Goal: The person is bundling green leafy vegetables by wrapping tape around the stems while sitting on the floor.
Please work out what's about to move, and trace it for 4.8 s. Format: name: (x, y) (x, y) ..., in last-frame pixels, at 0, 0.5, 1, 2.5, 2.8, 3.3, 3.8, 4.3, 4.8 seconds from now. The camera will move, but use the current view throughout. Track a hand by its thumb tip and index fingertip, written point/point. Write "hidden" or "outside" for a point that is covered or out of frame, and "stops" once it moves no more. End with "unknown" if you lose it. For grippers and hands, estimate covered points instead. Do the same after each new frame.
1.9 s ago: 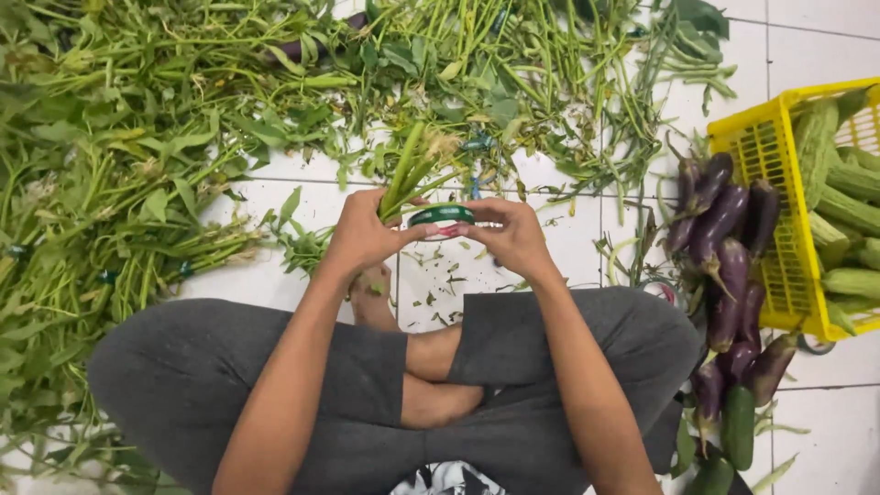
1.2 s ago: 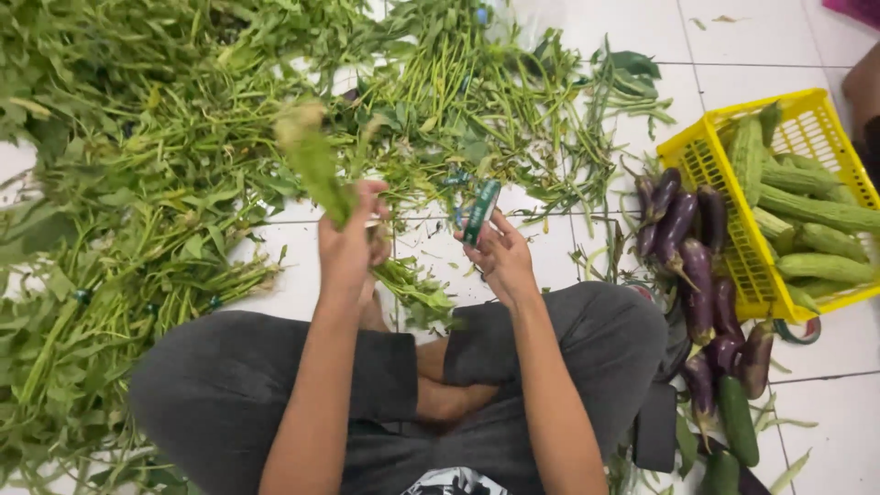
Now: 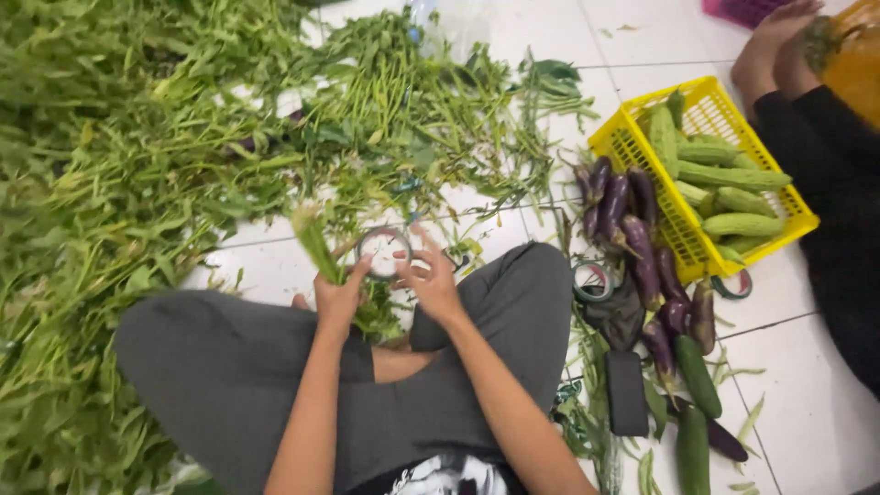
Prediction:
bunch of leafy greens with pale roots: (338, 278) (344, 288) (340, 285) (355, 288) (359, 289) (376, 287) (373, 287) (381, 290) (373, 286)
green tape roll: (384, 254) (362, 275) (368, 267) (374, 288) (377, 289) (391, 300) (405, 241) (400, 273) (401, 279)
left hand: (367, 256)/(353, 251) (340, 245)/(349, 247) (342, 253)/(353, 235) (368, 263)/(372, 255) (372, 265)/(378, 259) (396, 271)/(402, 273) (403, 281)/(391, 256) (395, 277)/(395, 271) (388, 267)/(388, 264)
right hand: (394, 268)/(410, 236) (378, 288)/(374, 280) (393, 279)/(383, 270) (376, 277)/(380, 274) (378, 275)/(384, 272) (408, 258)/(409, 261) (407, 264)/(407, 266) (404, 267)/(404, 267) (416, 265)/(412, 252)

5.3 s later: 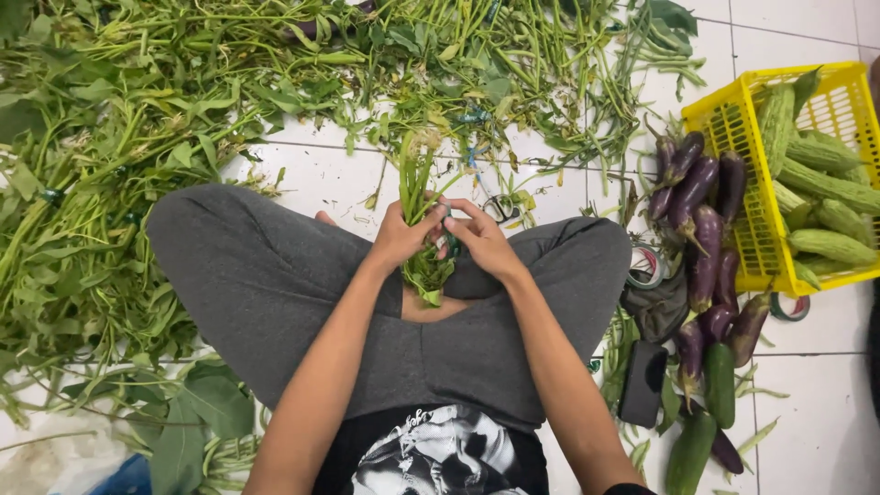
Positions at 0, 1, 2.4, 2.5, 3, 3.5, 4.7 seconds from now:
bunch of leafy greens with pale roots: (419, 223) (432, 191) (442, 256) (443, 256) (437, 254) (427, 239) (469, 297)
green tape roll: (448, 237) (494, 215) (496, 183) (495, 186) (488, 194) (491, 224) (483, 243)
left hand: (443, 207)/(443, 206) (453, 143)/(461, 159) (443, 199)/(462, 229) (446, 201)/(459, 233) (434, 204)/(454, 223) (426, 198)/(453, 203) (497, 286)/(501, 287)
right hand: (444, 219)/(435, 202) (516, 195)/(501, 190) (454, 214)/(457, 208) (454, 212)/(459, 215) (448, 217)/(450, 219) (478, 218)/(506, 172) (501, 231)/(456, 243)

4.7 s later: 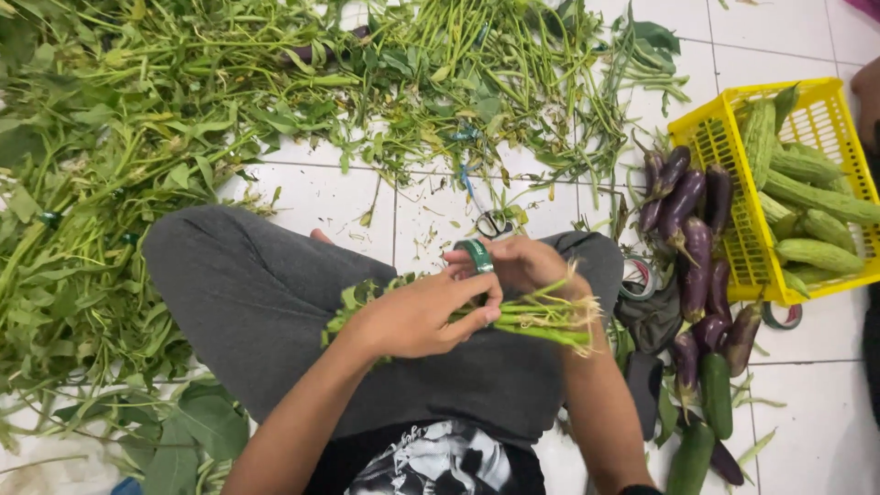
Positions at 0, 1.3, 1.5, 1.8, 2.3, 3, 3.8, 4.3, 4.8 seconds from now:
bunch of leafy greens with pale roots: (461, 313) (411, 282) (410, 282) (414, 266) (404, 259) (399, 258) (385, 228) (358, 220) (363, 241)
green tape roll: (474, 258) (466, 231) (465, 252) (457, 262) (471, 268) (453, 258) (419, 183) (396, 233) (404, 269)
small black-handled scissors: (490, 221) (490, 221) (490, 221) (490, 221) (490, 221) (490, 221) (486, 226) (492, 219) (498, 264)
left hand: (488, 303)/(493, 302) (446, 264)/(444, 247) (428, 259)/(431, 239) (411, 225)/(424, 215) (410, 208)/(429, 205) (421, 231)/(416, 220) (429, 238)/(410, 210) (407, 229)/(390, 206) (421, 263)/(393, 238)
right hand: (492, 247)/(448, 259) (465, 269)/(468, 260) (455, 273)/(469, 273) (441, 293)/(456, 290) (469, 309)/(474, 296) (470, 283)/(468, 279) (483, 224)/(500, 217) (492, 219)/(497, 204) (486, 274)/(494, 252)

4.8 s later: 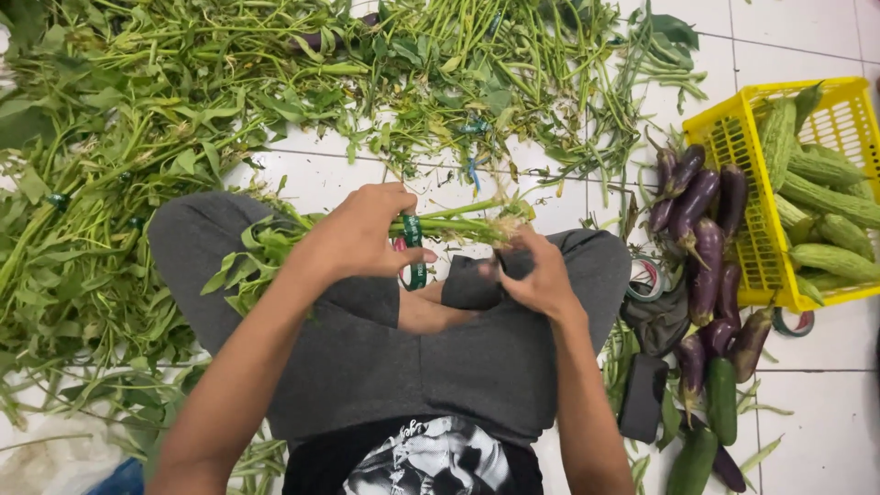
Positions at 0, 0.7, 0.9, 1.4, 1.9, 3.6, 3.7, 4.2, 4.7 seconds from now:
bunch of leafy greens with pale roots: (371, 231) (362, 238) (366, 239) (369, 239) (371, 238) hidden outside (135, 195) (135, 195)
green tape roll: (411, 261) (411, 275) (412, 278) (417, 279) (418, 279) (513, 183) stops
small black-handled scissors: (506, 257) (488, 258) (478, 261) (474, 258) (472, 257) (487, 240) (488, 242) (506, 226) (567, 231)
right hand: (494, 267)/(502, 245) (487, 262)/(494, 228) (476, 273)/(488, 261) (493, 261)/(500, 246) (488, 262)/(493, 241) (482, 254)/(489, 242) (482, 255)/(489, 242) (499, 233)/(500, 220) (572, 228)/(565, 224)

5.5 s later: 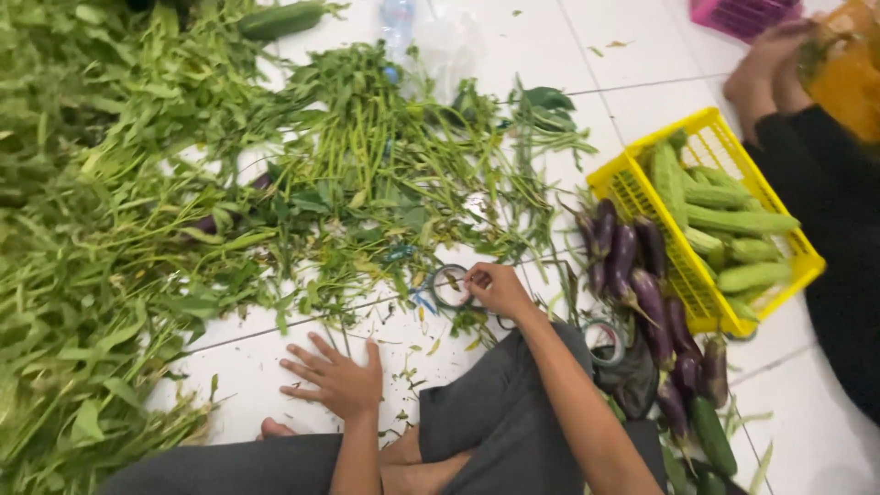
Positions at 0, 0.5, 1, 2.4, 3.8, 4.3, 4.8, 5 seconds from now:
bunch of long leafy green stems: hidden (416, 134) (400, 130) (426, 136) (453, 109) (413, 138) (408, 139) (406, 136)
left hand: (371, 341)/(310, 333) (374, 348)/(313, 335) (377, 348)/(317, 339) (379, 353)/(319, 337) stops
right hand: (471, 285)/(466, 283) (400, 184)/(398, 182) (369, 169)/(390, 171) (443, 160)/(432, 157) (436, 131)/(431, 125) (399, 174)/(411, 178) (395, 172)/(413, 173) (396, 167)/(401, 171)

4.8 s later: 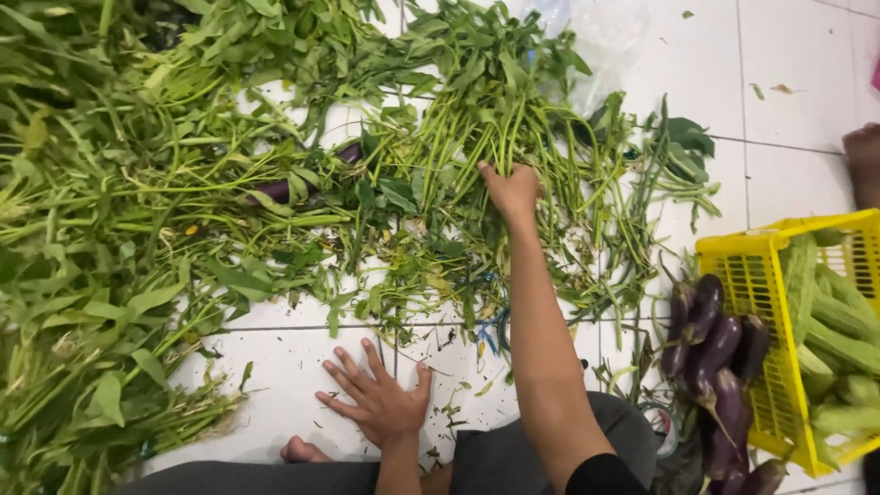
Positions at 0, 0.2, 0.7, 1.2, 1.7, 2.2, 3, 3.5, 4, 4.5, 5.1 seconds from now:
bunch of long leafy green stems: (512, 131) (512, 128) (506, 122) (542, 152) (569, 318) (429, 348) (396, 356) (397, 356) (394, 357) (389, 374) (384, 368)
left hand: (419, 366)/(363, 339) (420, 365)/(363, 339) (422, 365)/(363, 340) (421, 365)/(364, 338) (413, 358)/(364, 336) (414, 386)/(412, 350) (373, 361)/(398, 336) (414, 373)/(394, 339) (415, 376)/(398, 346) (421, 380)/(404, 357) (427, 384)/(412, 361)
right hand: (485, 166)/(502, 169) (489, 160)/(491, 165) (482, 151)/(488, 174) (530, 174)/(516, 173) (537, 366)/(525, 365) (441, 422)/(440, 424) (448, 408)/(449, 383) (447, 405)/(444, 382) (445, 416)/(443, 396) (457, 421)/(445, 408) (443, 418)/(438, 406)

